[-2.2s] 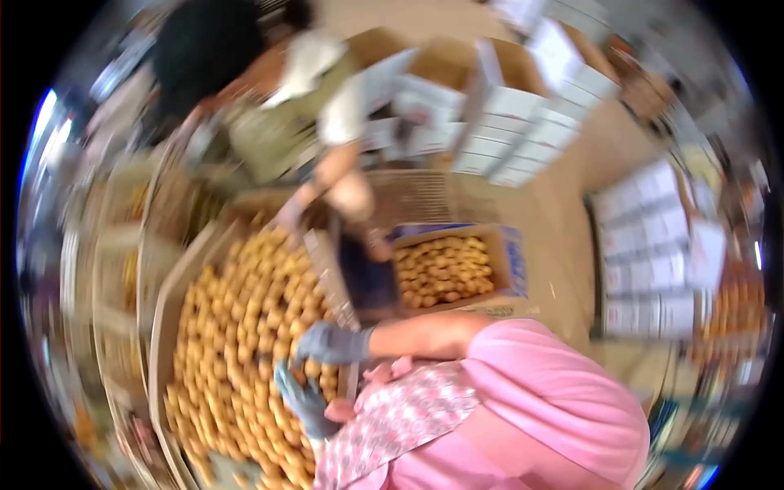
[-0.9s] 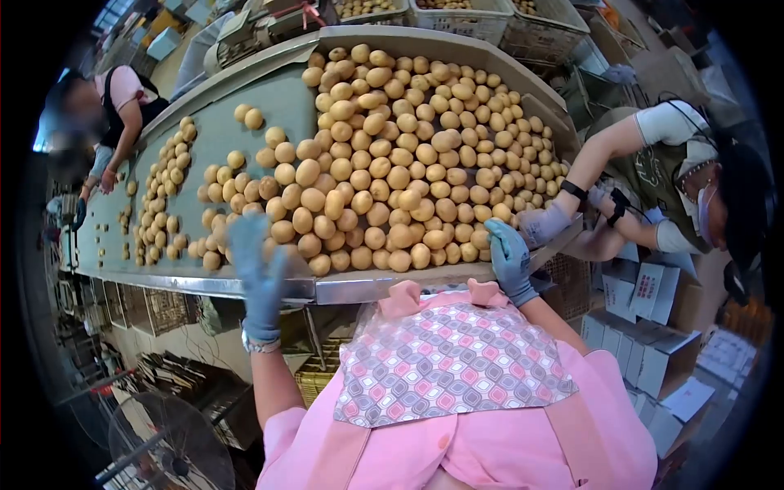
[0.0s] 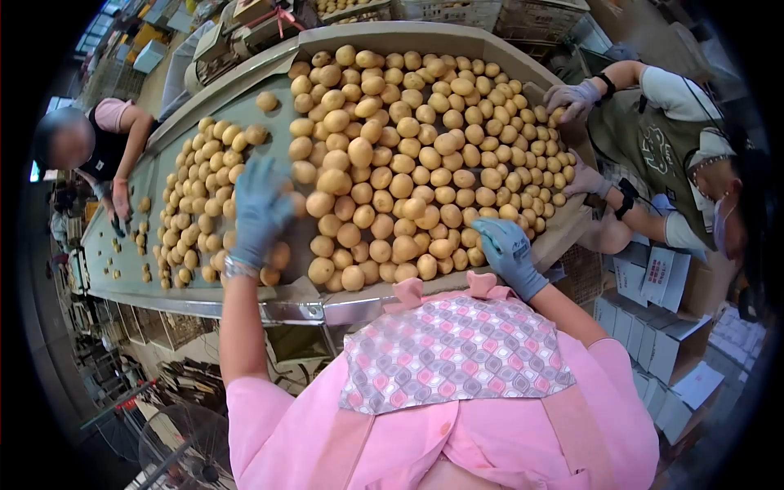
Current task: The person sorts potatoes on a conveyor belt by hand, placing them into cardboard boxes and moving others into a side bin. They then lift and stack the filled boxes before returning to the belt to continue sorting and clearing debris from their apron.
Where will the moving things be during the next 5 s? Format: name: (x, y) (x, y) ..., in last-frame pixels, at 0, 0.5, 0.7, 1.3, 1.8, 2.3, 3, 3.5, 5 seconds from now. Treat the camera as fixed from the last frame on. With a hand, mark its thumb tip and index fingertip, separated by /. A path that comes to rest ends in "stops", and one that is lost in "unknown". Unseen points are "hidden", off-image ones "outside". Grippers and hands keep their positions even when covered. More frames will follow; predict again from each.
yellow potato: hidden hidden hidden hidden hidden hidden hidden (381, 146) (414, 199)
left hand: (294, 198)/(284, 169) (270, 222)/(269, 216) (224, 214)/(220, 212) (309, 186)/(301, 163) (210, 233)/(199, 225) (269, 192)/(274, 182) (202, 245)/(201, 245) (307, 206)/(309, 176) (214, 211)/(208, 196)
right hand: (484, 238)/(476, 224) (398, 190)/(387, 147) (415, 180)/(412, 142) (377, 164)/(361, 144) (285, 127)/(281, 114) (329, 140)/(301, 119) (324, 124)/(319, 108) (371, 113)/(353, 118) (415, 166)/(384, 186)

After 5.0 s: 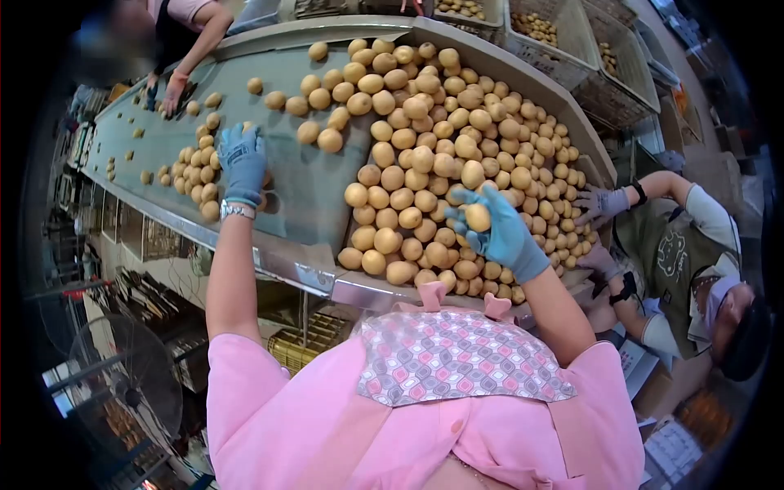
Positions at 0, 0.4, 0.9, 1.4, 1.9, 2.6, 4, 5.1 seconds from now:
yellow potato: (478, 217) (476, 220) (481, 227) (531, 150) hidden hidden hidden hidden
left hand: (264, 138)/(265, 121) (395, 151)/(407, 126) (332, 151)/(337, 126) (276, 176)/(278, 149) (305, 184)/(311, 169) (385, 158)/(395, 151) (423, 207)/(406, 210) (306, 203)/(343, 183)
right hand: (492, 189)/(455, 193) (495, 220)/(466, 192) (473, 244)/(473, 207) (518, 161)/(506, 156) (410, 202)/(412, 164) (472, 225)/(475, 195) (424, 225)/(424, 178) (440, 179)/(408, 184)

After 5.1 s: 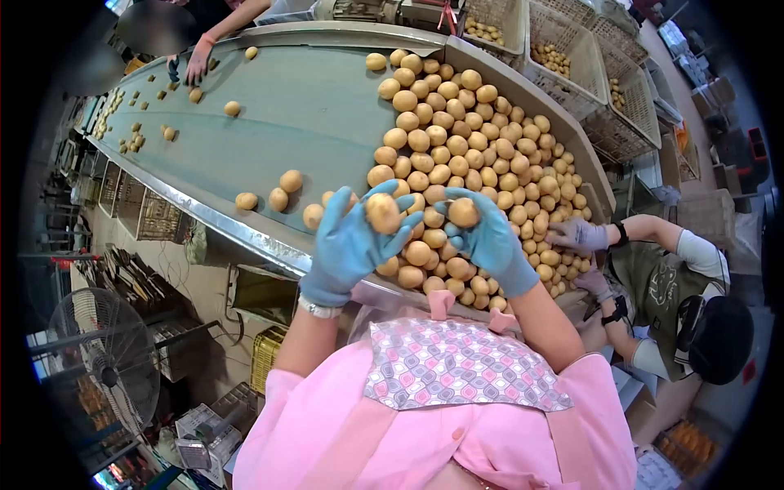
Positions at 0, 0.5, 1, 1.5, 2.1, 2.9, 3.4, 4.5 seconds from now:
yellow potato: (383, 213) (432, 215) (448, 226) (467, 249) (505, 203) hidden hidden hidden
left hand: (351, 196)/(390, 182) (443, 233)/(423, 171) (428, 264)/(433, 213) (364, 178)/(363, 149) (411, 208)/(425, 188) (335, 165)/(322, 141) (431, 259)/(452, 229) (415, 301)/(416, 294)
right hand: (480, 191)/(448, 193) (451, 251)/(451, 220) (449, 219)/(438, 212) (476, 235)/(459, 235) (527, 195)/(501, 191) (391, 171)/(378, 163) (498, 251)/(514, 226) (561, 308)/(568, 298)

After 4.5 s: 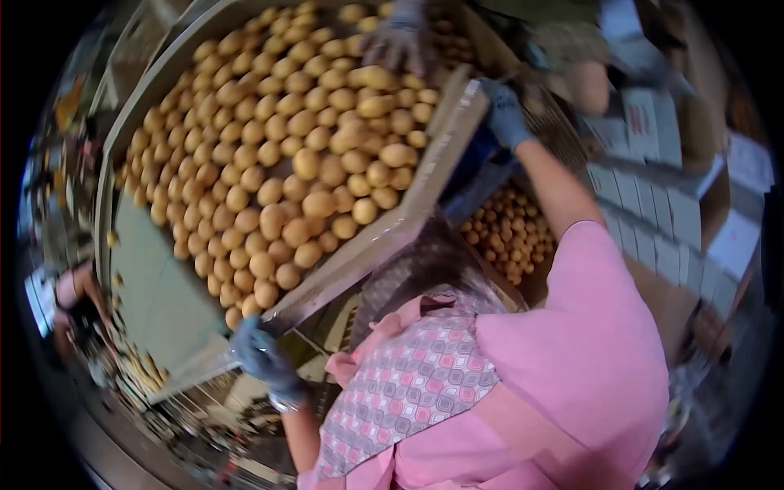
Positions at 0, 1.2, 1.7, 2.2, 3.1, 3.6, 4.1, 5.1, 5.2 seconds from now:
open cardboard box of potatoes: (508, 235) (516, 242) (539, 272) (565, 286) (546, 290) (544, 282) (546, 285) (419, 397) (399, 401)
open cardboard box of potatoes: (459, 47) (477, 97) (500, 215) (500, 229) (562, 254) (527, 226) (540, 253) stops
left hand: (258, 329)/(257, 319) (464, 154)/(453, 150) (498, 274)/(490, 269) (497, 285)/(499, 277) (572, 276)/(577, 266) (506, 301)/(504, 294) (592, 267)/(605, 261) (469, 400)/(471, 398) (441, 411)/(444, 408)
right hand: (479, 100)/(474, 84) (547, 290)/(548, 291) (579, 299)/(582, 296) (533, 288)/(530, 289) (501, 317)/(504, 306) (501, 317)/(502, 308) (523, 317)/(512, 309) (372, 420)/(365, 419) (352, 418)/(346, 418)

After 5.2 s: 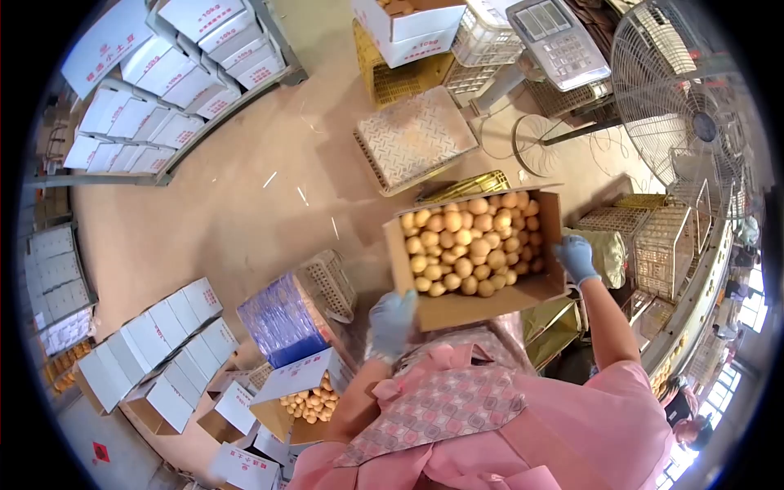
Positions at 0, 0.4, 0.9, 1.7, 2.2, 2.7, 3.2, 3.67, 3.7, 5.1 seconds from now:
open cardboard box of potatoes: (475, 254) (501, 234) (468, 243) stops
open cardboard box of potatoes: (304, 398) (304, 398) (304, 398) (299, 394) (282, 365) (282, 358) stops
left hand: (414, 304)/(408, 301) (467, 298)/(466, 294) (349, 428)/(344, 433) (334, 406)/(340, 404) (322, 392)/(325, 390) (374, 400)/(377, 396) outside outside outside outside
right hand: (554, 246)/(561, 246) (557, 225)/(558, 225) (336, 319)/(329, 311) (278, 364)/(278, 356) (277, 388)/(274, 388) (273, 371)/(276, 378) (340, 363)/(339, 355) (306, 365)/(300, 356) (305, 365)/(296, 356) (311, 385)/(300, 373)

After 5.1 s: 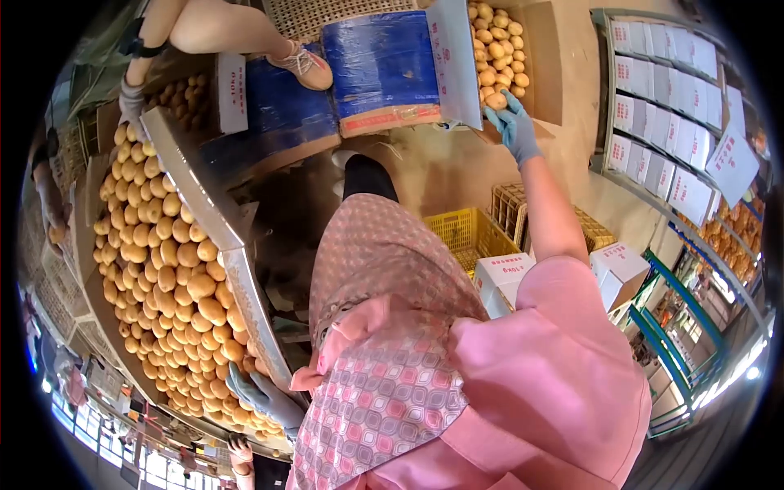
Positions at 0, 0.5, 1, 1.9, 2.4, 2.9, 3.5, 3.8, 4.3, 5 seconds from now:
yellow potato: hidden hidden hidden hidden (239, 448) (285, 458) hidden hidden hidden hidden
yellow potato: hidden hidden hidden hidden (160, 353) (296, 457) hidden hidden hidden hidden
yellow potato: hidden hidden hidden hidden hidden hidden hidden (197, 396) (214, 403) hidden
left hand: (252, 376)/(232, 367) (244, 388)/(221, 391) (253, 431)/(243, 436) (215, 416)/(198, 413) (239, 446)/(229, 439) (292, 466)/(271, 456) (363, 441)/(368, 441) (237, 421)/(220, 415) (229, 441)/(220, 442) (224, 426)/(215, 425)
right hand: (498, 105)/(500, 91) (279, 225)/(257, 208) (189, 316)/(172, 318) (190, 380)/(186, 393) (161, 363)/(162, 355) (231, 385)/(234, 397) (257, 360)/(255, 378) (193, 401)/(198, 391) (205, 406)/(217, 403) (130, 318)/(128, 305)

